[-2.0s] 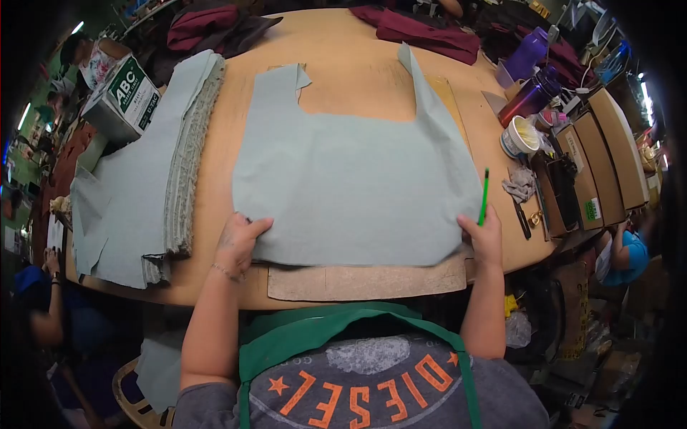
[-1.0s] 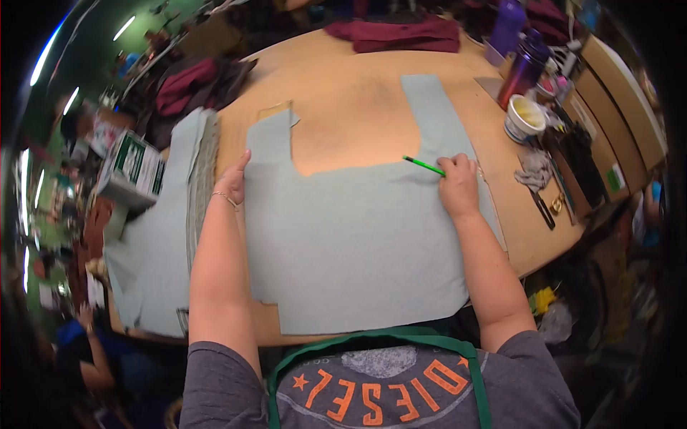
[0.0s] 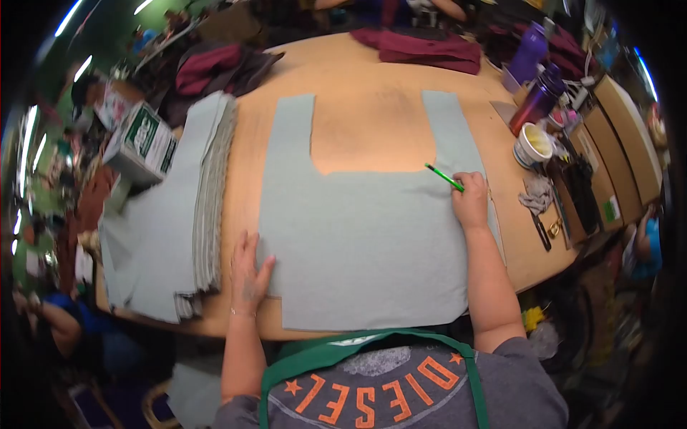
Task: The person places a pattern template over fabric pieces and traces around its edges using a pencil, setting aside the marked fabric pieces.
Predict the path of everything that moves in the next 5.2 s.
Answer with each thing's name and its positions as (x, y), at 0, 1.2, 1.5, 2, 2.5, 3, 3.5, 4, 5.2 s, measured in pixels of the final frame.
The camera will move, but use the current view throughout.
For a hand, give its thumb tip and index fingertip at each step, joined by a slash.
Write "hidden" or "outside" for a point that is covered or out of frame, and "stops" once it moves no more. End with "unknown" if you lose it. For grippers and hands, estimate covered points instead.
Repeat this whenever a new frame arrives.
light blue U-shaped fabric piece: (367, 242) (375, 247) (374, 248) (361, 248) (356, 238) (364, 229) (348, 228) (355, 234) (359, 158)
cardboard pattern template: hidden hidden hidden hidden (480, 212) (532, 192) (561, 180) (574, 224) (583, 237)
green pencil: (445, 178) (469, 288) (504, 273) (505, 218) (500, 189) (658, 164) hidden hidden hidden
left hand: (267, 257)/(252, 235) (365, 329)/(359, 291) (351, 307)/(341, 275) (261, 254)/(247, 250) (240, 250)/(234, 250) (238, 255)/(234, 252) (294, 262)/(273, 233) (410, 328)/(414, 276) (437, 278)/(431, 236)
right hand: (457, 185)/(457, 178) (465, 295)/(476, 295) (495, 281)/(501, 283) (496, 232)/(493, 237) (488, 205)/(480, 206) (644, 175)/(638, 162) (663, 211)/(660, 196) unknown

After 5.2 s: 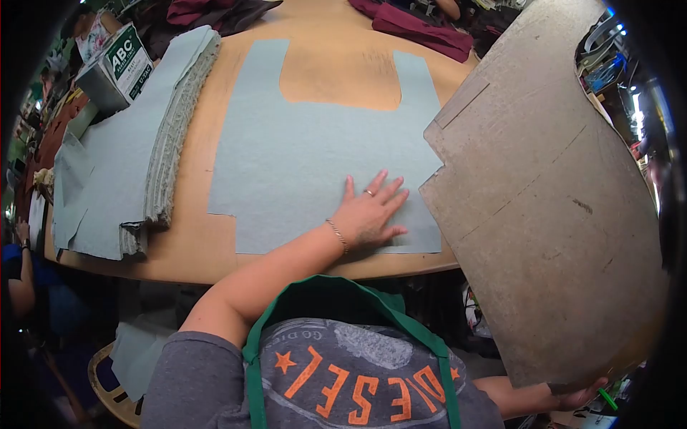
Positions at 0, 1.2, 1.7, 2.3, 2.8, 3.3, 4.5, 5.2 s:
cardboard pattern template: (553, 209) (338, 173) (337, 172) (337, 170) (340, 176) (337, 175) hidden (335, 177)
green pencil: (608, 399) (448, 158) (446, 157) (442, 159) (443, 162) (445, 164) hidden (447, 166)
left hand: (404, 229)/(401, 187) (232, 159)/(224, 142) (242, 161)/(220, 137) (244, 162)/(219, 138) (244, 168)/(216, 136) (241, 174)/(214, 138) unknown
right hand: (606, 377)/(608, 359) (446, 166)/(454, 163) (444, 166)/(453, 162) (443, 168)/(453, 166) (442, 174)/(453, 164) (442, 175)/(452, 162) unknown

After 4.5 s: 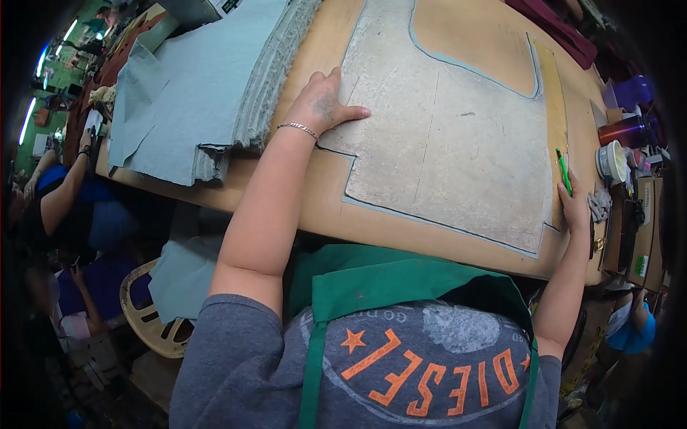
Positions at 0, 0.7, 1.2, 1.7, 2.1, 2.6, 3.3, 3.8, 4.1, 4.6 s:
green pencil: hidden (562, 174) (561, 172) (590, 182) (413, 135) (390, 119) (378, 132) (399, 142) (388, 133) (410, 171)

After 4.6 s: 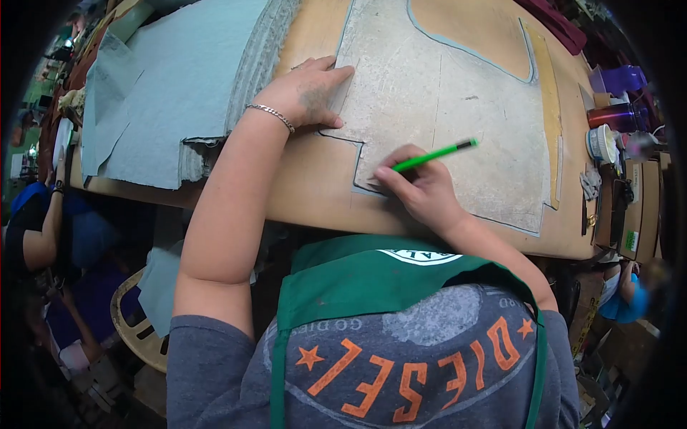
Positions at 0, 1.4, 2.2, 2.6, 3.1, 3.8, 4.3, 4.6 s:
green pencil: (427, 158) (446, 192) (542, 226) (581, 236) (561, 241) (578, 250) (582, 215) (582, 209)
left hand: (332, 122)/(349, 67) (443, 166)/(457, 105) (435, 170)/(457, 107) (449, 166)/(466, 116) (525, 232)/(538, 223) (524, 232)/(538, 222) (522, 240)/(533, 221) (523, 240)/(533, 221)
right hand: (377, 174)/(385, 172) (406, 193)/(413, 189) (515, 222)/(518, 224) (571, 221)/(567, 221) (553, 218)/(555, 223) (565, 231)/(562, 233) (568, 205)/(566, 207) (566, 203)/(565, 202)

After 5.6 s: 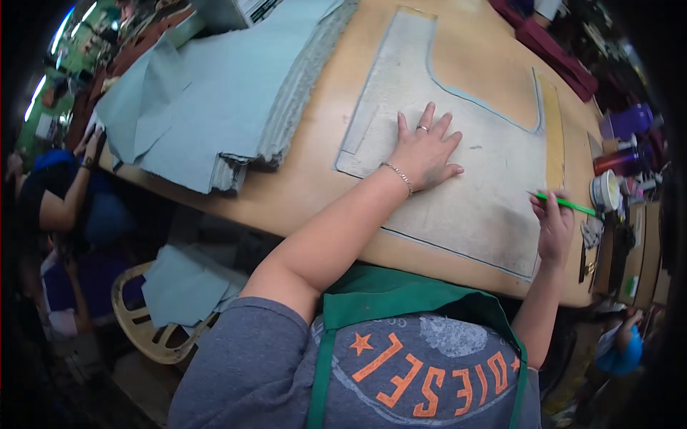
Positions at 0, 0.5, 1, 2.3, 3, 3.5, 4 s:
green pencil: (565, 203) (347, 110) (353, 93) (399, 10) (398, 0) (344, 110) (369, 68)
left hand: (457, 168)/(457, 135) (446, 155)/(445, 119) (454, 158)/(447, 121) (447, 162)/(444, 123) (449, 162)/(444, 123) (447, 145)/(441, 116) (451, 161)/(446, 124)
right hand: (551, 193)/(547, 192) (330, 140)/(341, 139) (339, 120)/(349, 116) (384, 23)/(387, 22) (379, 11)/(385, 14) (327, 141)/(336, 135) (354, 93)/(359, 85)

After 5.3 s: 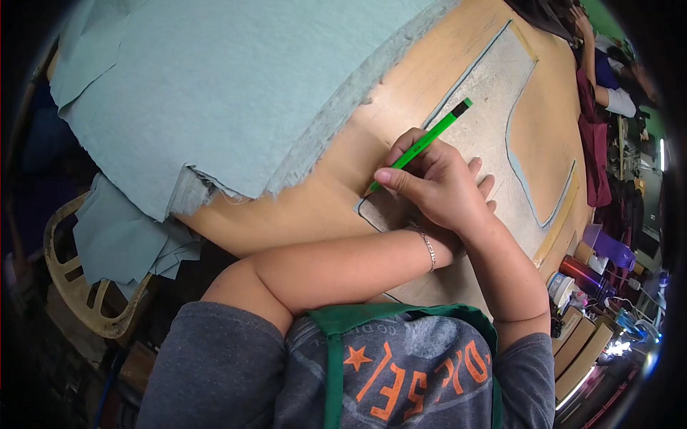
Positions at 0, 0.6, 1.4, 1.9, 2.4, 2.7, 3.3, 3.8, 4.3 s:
green pencil: (420, 146) (494, 95) (438, 122) (418, 141) (440, 129) (527, 58) (559, 65) (559, 191) (559, 191)
left hand: (484, 230)/(491, 193) (473, 242)/(493, 201) (486, 227)/(490, 196) (487, 221)/(492, 188) (478, 228)/(489, 193) (474, 243)/(492, 204) (478, 248)/(495, 207) (500, 204)/(507, 161) (534, 75)/(531, 54)
right hand: (379, 176)/(389, 166) (462, 99)/(469, 100) (399, 153)/(408, 144) (383, 179)/(395, 165) (401, 160)/(409, 147) (499, 54)/(502, 54) (546, 45)/(541, 46) (554, 174)/(549, 181) (553, 171)/(549, 179)

